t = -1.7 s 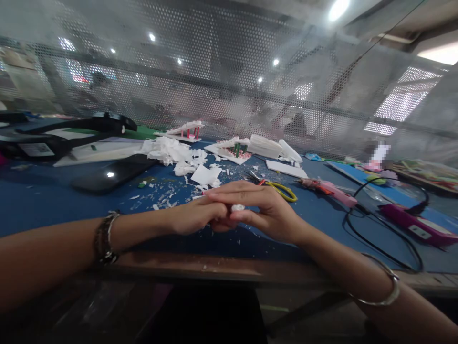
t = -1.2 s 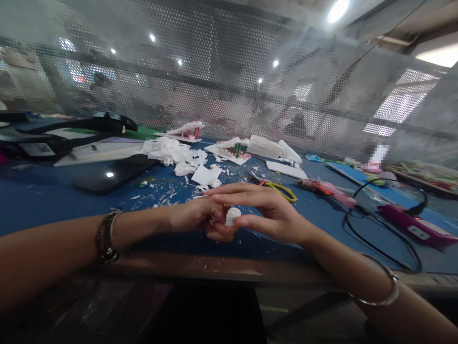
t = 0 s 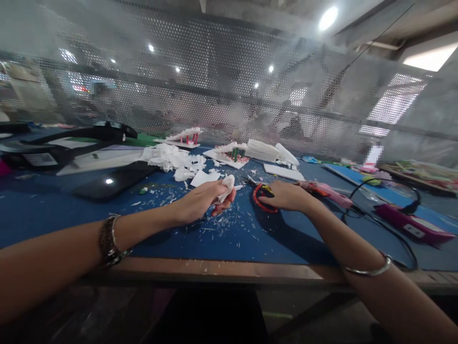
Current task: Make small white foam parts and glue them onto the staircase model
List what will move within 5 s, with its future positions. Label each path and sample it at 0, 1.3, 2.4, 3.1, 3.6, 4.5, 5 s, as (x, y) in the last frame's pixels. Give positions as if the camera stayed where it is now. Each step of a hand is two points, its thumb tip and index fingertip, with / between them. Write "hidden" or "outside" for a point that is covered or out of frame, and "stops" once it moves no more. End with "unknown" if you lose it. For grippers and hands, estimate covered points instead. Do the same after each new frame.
small white foam piece: (227, 186) (226, 173) (231, 179) (232, 182) (231, 181) (232, 189) (230, 185)
red-handled scissors: (258, 193) (253, 194) (255, 197) (251, 196) (252, 195) (250, 201) (251, 201)
left hand: (229, 190)/(231, 202) (228, 176)/(227, 188) (231, 184)/(229, 195) (232, 190)/(228, 205) (233, 188)/(229, 203) (232, 197)/(237, 206) (232, 195)/(237, 203)
right hand: (259, 195)/(269, 202) (238, 200)/(253, 198) (231, 203)/(252, 201) (230, 202)/(247, 192) (232, 198)/(253, 198) (229, 209)/(251, 201) (231, 206)/(254, 205)

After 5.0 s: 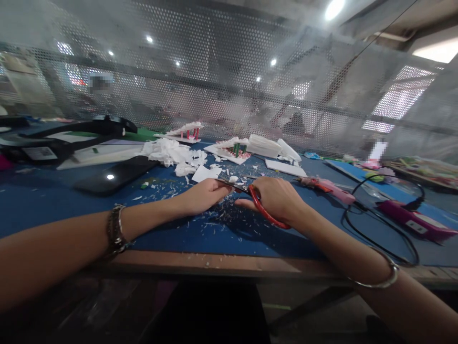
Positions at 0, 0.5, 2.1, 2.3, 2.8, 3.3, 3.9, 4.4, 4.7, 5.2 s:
small white foam piece: (233, 180) hidden (221, 168) (223, 172) (227, 171) hidden hidden hidden (233, 188) (235, 191)
red-handled scissors: (254, 196) (259, 188) (272, 189) (264, 190) (261, 194) stops
left hand: (234, 190)/(239, 198) (231, 193)/(234, 195) (225, 159)/(229, 173) (228, 165)/(230, 176) (225, 166)/(232, 171) (236, 191)/(240, 187) (234, 195)/(236, 186) (235, 194)/(231, 189) (235, 199)/(227, 194) (240, 200)/(226, 199)
right hand: (233, 201)/(256, 200) (239, 193)/(261, 195) (267, 187)/(279, 190) (268, 191)/(275, 193) (264, 194)/(273, 196) (264, 194)/(272, 195) (264, 194)/(272, 196) (255, 183)/(248, 175) (237, 203)/(231, 189) (232, 206)/(228, 198)

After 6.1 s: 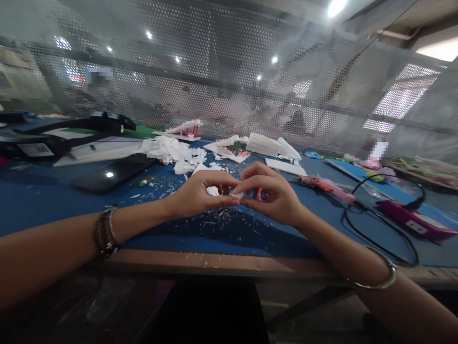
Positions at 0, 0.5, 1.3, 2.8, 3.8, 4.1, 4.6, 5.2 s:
small white foam piece: (236, 196) (232, 197) (236, 203) (234, 192) (234, 192) (234, 191) (238, 185) (238, 186)
left hand: (240, 203)/(241, 199) (240, 210)/(233, 200) (231, 210)/(242, 208) (234, 201)/(235, 192) (237, 202)/(236, 193) (241, 196)/(237, 195) (239, 192)/(238, 190) (237, 194)/(240, 190)
right hand: (237, 201)/(235, 196) (239, 205)/(227, 197) (237, 205)/(229, 205) (237, 198)/(234, 188) (240, 190)/(238, 192) (240, 189)/(237, 191) (247, 180)/(239, 182) (249, 182)/(239, 184)

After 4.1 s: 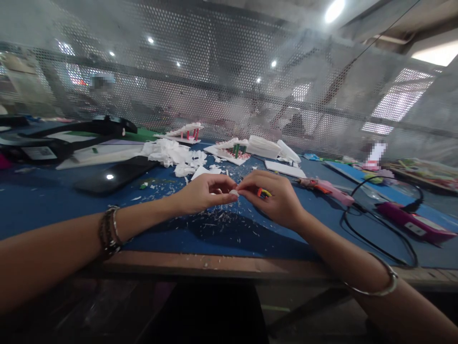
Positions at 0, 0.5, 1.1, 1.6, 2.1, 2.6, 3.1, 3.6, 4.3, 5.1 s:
small white foam piece: (234, 193) (238, 187) (238, 189) (237, 189) (234, 198) (235, 206) hidden hidden (206, 183) (210, 185)
white marker with pink cap: hidden hidden hidden hidden (233, 185) (233, 185) (233, 185) (221, 188) (256, 168) (251, 187)
left hand: (240, 198)/(237, 197) (239, 194)/(238, 192) (237, 197)/(240, 192) (235, 200)/(239, 194) (235, 200)/(240, 201) (236, 213)/(241, 211) (213, 186)/(216, 190) (204, 175)/(208, 180) (208, 184)/(212, 169) (210, 188)/(215, 175)
right hand: (239, 191)/(236, 194) (247, 183)/(239, 185) (248, 184)/(239, 186) (247, 187)/(237, 189) (250, 180)/(243, 182) (253, 141)/(253, 147) (241, 154)/(241, 159) (231, 188)/(228, 190) (245, 172)/(233, 169) (231, 195)/(220, 189)

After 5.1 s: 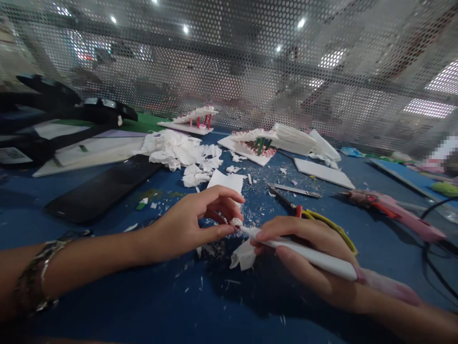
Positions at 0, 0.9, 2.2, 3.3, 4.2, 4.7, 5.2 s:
small white foam piece: (236, 224) (236, 222) (229, 207) (226, 195) (226, 194) (228, 201) (228, 201)
white marker with pink cap: (326, 261) (330, 260) hidden (327, 214) (324, 218) (314, 224) (312, 217)
left hand: (236, 230)/(243, 206) (236, 224)/(238, 202) (235, 218)/(234, 202) (230, 199)/(227, 192) (229, 191)/(229, 191) (233, 194)/(232, 199) (232, 195)/(232, 198)

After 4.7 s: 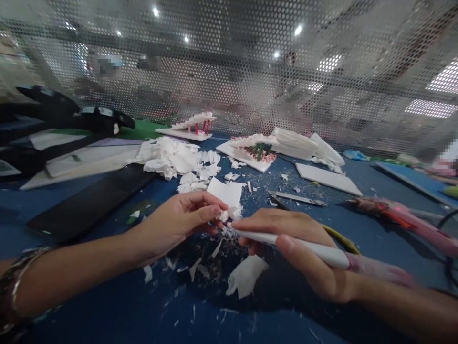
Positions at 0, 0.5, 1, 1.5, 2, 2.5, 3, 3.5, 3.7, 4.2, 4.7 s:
white marker with pink cap: (322, 253) (318, 241) (316, 253) (320, 262) (305, 286) (299, 290) (300, 296) (306, 290) (305, 296) (307, 297) (310, 298)
right hand: (274, 240)/(232, 229) (269, 222)/(243, 218) (263, 233)/(236, 228) (270, 237)/(239, 225) (259, 252)/(232, 240) (264, 253)/(237, 244) (267, 258)/(237, 253) (265, 253)/(239, 252) stops

